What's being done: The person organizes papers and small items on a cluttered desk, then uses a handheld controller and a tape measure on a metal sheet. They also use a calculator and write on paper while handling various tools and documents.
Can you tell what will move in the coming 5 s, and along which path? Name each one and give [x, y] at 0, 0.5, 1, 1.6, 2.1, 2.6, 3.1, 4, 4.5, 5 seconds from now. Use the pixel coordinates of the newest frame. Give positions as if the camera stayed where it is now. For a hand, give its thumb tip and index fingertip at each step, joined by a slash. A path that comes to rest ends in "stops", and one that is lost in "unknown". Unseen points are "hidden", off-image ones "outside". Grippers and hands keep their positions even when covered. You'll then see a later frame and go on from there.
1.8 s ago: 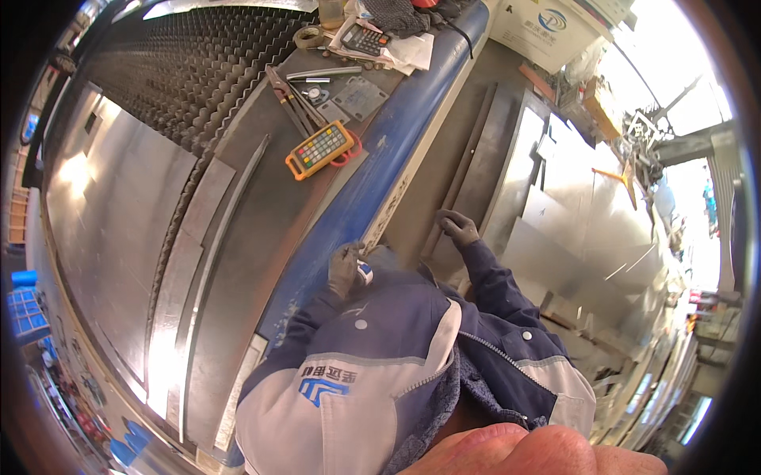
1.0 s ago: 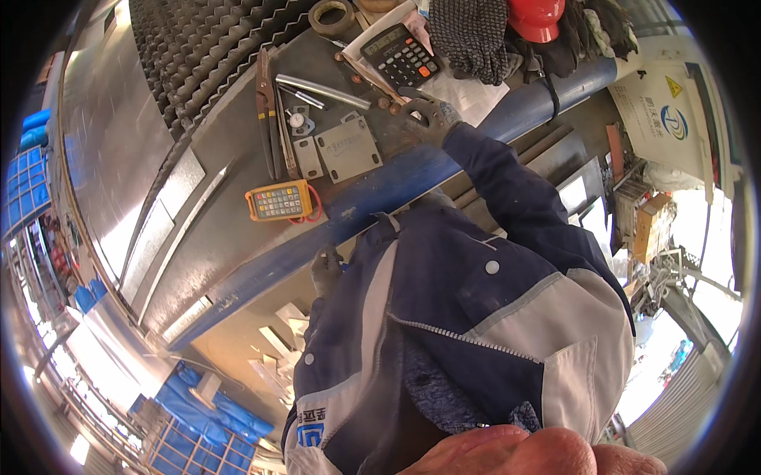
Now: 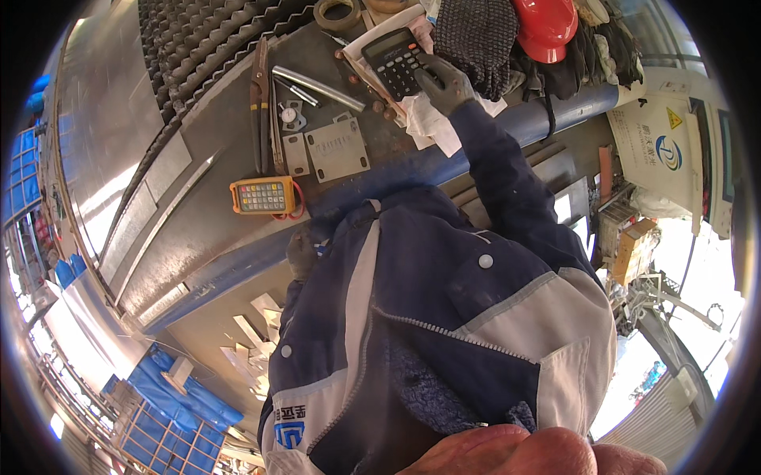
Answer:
right hand: [416, 76]/[418, 57] [397, 90]/[403, 81] [402, 121]/[405, 110] [403, 85]/[410, 78] [393, 116]/[403, 109] [375, 106]/[385, 96] [403, 105]/[413, 100] [408, 126]/[413, 122] [401, 125]/[405, 119] [397, 107]/[403, 94]

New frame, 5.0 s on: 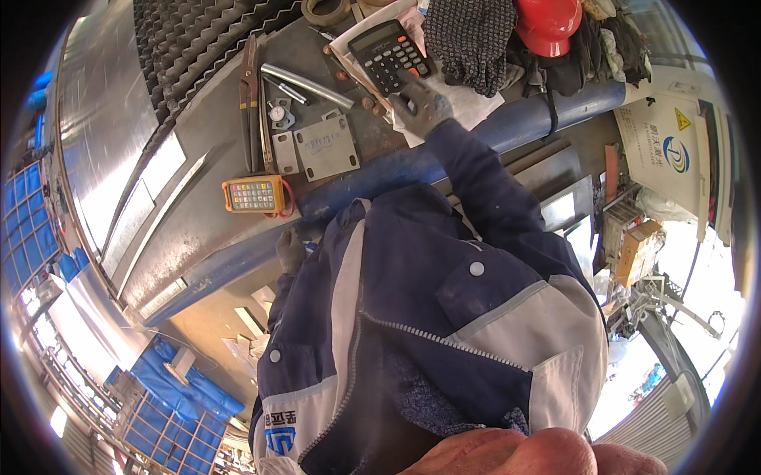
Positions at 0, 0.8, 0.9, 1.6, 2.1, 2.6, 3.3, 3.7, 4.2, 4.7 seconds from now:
right hand: [388, 103]/[395, 90] [406, 112]/[407, 106] [406, 113]/[407, 106] [410, 100]/[411, 94] [404, 100]/[402, 90] [399, 104]/[398, 95] [386, 108]/[395, 103] [384, 124]/[390, 116] [389, 115]/[397, 107] [393, 78]/[403, 68]

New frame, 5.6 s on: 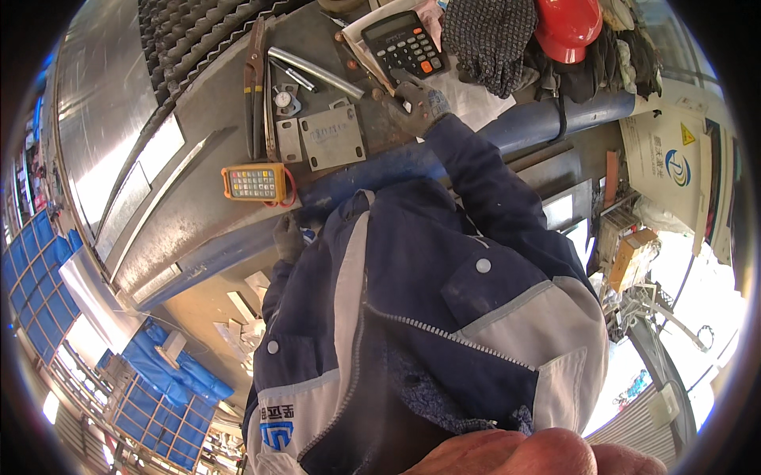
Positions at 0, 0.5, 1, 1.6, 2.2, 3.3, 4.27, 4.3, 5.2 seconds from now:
blue and white tape measure: [308, 235] [306, 235] [306, 234] [308, 234] [305, 237] [606, 190] [707, 146] [707, 145] [700, 139]
left hand: [290, 215]/[295, 219] [290, 214]/[296, 215] [288, 215]/[292, 216] [290, 214]/[297, 214] [290, 215]/[292, 210] [620, 189]/[608, 194] [715, 138]/[711, 139] [714, 136]/[710, 138] [706, 132]/[702, 132]
right hand: [384, 102]/[398, 97] [399, 98]/[409, 92] [423, 92]/[430, 88] [399, 111]/[405, 103] [399, 156]/[401, 143] [591, 211]/[591, 210] [705, 199]/[710, 203] [705, 196]/[711, 201] [701, 187]/[708, 187]

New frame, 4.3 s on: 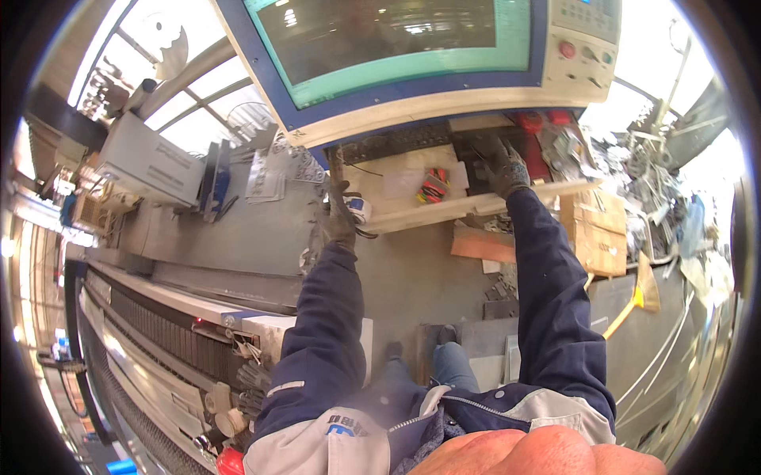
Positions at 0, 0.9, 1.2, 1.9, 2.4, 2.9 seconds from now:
black computer mouse: [490, 156] [475, 147] stops
left hand: [330, 189]/[343, 185] [341, 188]/[349, 193] [345, 183]/[352, 197] [353, 185]/[355, 190] stops
right hand: [483, 165]/[494, 135] [471, 159]/[471, 128] stops

